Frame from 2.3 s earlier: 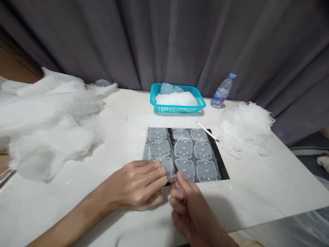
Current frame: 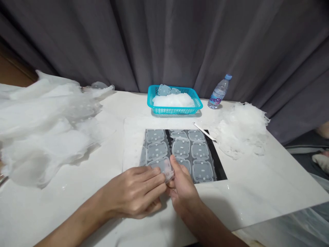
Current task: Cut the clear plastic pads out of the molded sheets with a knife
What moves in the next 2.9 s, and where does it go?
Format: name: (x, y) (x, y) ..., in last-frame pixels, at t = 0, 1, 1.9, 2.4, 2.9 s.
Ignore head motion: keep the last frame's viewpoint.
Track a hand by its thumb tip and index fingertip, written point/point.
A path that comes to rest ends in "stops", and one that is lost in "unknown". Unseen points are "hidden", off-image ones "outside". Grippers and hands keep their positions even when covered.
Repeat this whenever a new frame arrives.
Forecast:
small thread snips: (171, 184) (175, 180) (150, 193) (117, 198) (97, 180)
clear molded plastic pad sheet: (148, 154) (145, 154) (142, 163) (119, 168) (55, 172)
left hand: (161, 189)/(163, 193) (154, 185)/(160, 194) (133, 133)/(124, 142) (110, 138)/(121, 125) (63, 120)/(91, 125)
right hand: (171, 152)/(171, 167) (177, 157)/(173, 173) (153, 200)/(151, 200) (123, 211)/(121, 207) (93, 188)/(81, 193)

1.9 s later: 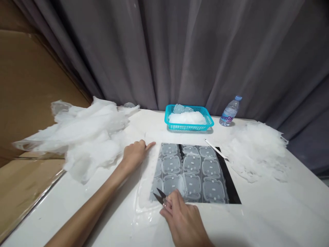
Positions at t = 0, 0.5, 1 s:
small thread snips: (164, 201) (138, 200) (128, 180)
clear molded plastic pad sheet: (159, 172) (141, 173) (103, 169)
left hand: (154, 143)/(146, 151) (137, 146)/(145, 137) (110, 131)/(125, 135)
right hand: (167, 209)/(165, 208) (141, 214)/(140, 209) (125, 185)/(117, 188)

